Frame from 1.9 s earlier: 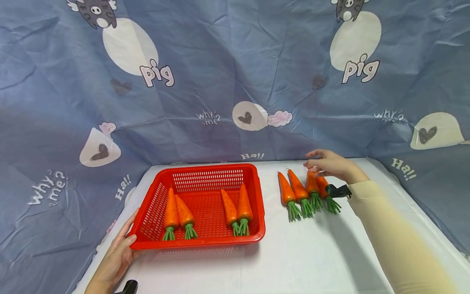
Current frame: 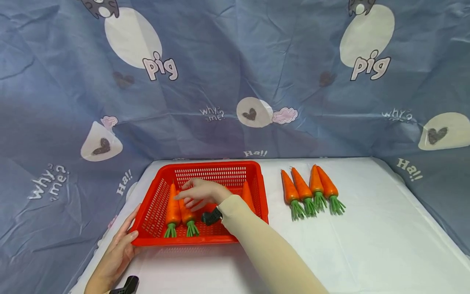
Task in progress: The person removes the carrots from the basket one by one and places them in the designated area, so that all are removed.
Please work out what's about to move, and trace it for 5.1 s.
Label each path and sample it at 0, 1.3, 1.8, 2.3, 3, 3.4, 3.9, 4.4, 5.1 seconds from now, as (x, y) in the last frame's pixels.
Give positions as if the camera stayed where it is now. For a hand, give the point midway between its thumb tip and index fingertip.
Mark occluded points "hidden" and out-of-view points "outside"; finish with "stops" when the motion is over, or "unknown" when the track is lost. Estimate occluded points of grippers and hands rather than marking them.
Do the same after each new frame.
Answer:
orange carrot with green top: (173, 210) (173, 210) (173, 210) (171, 211) (171, 211) (172, 209) (170, 205) (178, 196) (198, 186)
orange carrot with green top: (187, 212) (187, 212) (191, 212) (193, 191) (200, 218) stops
right hand: (174, 194) (166, 201) (165, 209) (165, 213) (166, 211) (166, 208) (164, 204) (172, 192) (193, 183)

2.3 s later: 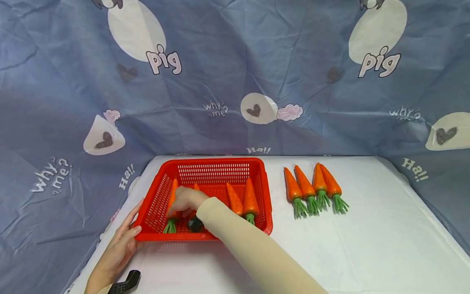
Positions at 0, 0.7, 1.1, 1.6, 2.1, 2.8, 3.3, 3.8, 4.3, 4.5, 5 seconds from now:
orange carrot with green top: (173, 207) (173, 207) (174, 205) (173, 201) (180, 192) (201, 183) (218, 182) (236, 186) (257, 194) (264, 198) (279, 208)
orange carrot with green top: (197, 189) (207, 215) stops
right hand: (167, 209) (168, 207) (168, 204) (166, 200) (175, 188) (195, 179) (214, 178) (233, 181) (254, 189) (261, 193) (277, 204)

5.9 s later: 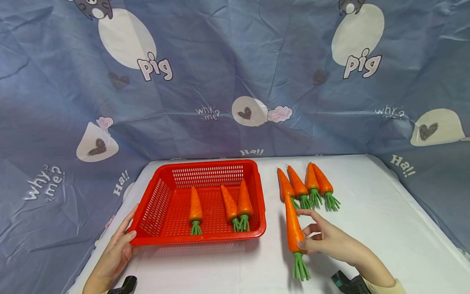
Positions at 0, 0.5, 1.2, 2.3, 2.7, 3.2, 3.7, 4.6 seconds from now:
orange carrot with green top: (295, 233) (305, 249) (310, 257) (305, 247) (306, 247) (292, 251) stops
right hand: (293, 227) (301, 245) (306, 254) (303, 246) (303, 244) (302, 244) (300, 243) (282, 211)

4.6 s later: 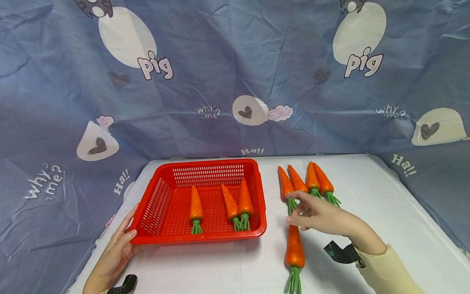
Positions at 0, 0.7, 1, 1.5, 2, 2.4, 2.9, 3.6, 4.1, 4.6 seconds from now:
orange carrot with green top: (196, 207) (196, 207) (196, 207) (196, 207) (196, 207) (196, 207) (196, 208) (196, 208) (194, 205) (198, 197)
right hand: (282, 210) (243, 179) (221, 178) (197, 183) (190, 192) (190, 199) (189, 207) (189, 207) (188, 202) (191, 192)

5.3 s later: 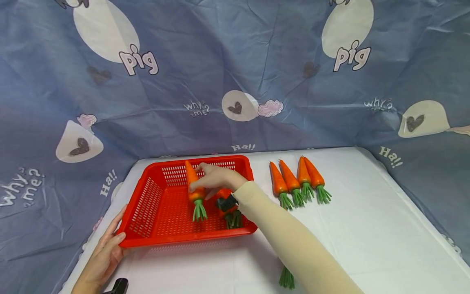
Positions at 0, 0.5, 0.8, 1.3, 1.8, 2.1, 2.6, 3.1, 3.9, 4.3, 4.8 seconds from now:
orange carrot with green top: (195, 188) (203, 182) (208, 176) (219, 174) (239, 175) (250, 178) (269, 187) (284, 201) (306, 223) (313, 235) (315, 244)
right hand: (187, 182) (195, 176) (201, 170) (213, 167) (232, 168) (244, 171) (263, 181) (279, 196) (300, 214) (307, 227) (308, 236)

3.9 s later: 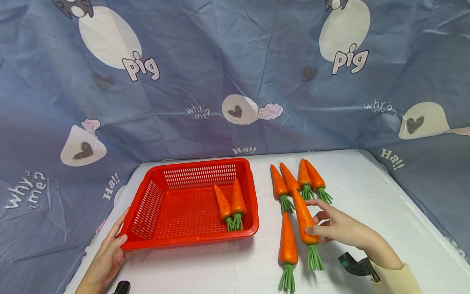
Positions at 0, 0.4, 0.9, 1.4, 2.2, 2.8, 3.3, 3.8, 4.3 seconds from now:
orange carrot with green top: (305, 225) (314, 238) (317, 246) (316, 244) (313, 239) (311, 239) (307, 244) stops
right hand: (300, 216) (307, 229) (309, 238) (308, 237) (306, 235) (306, 234) (306, 231) (304, 218) (281, 197)

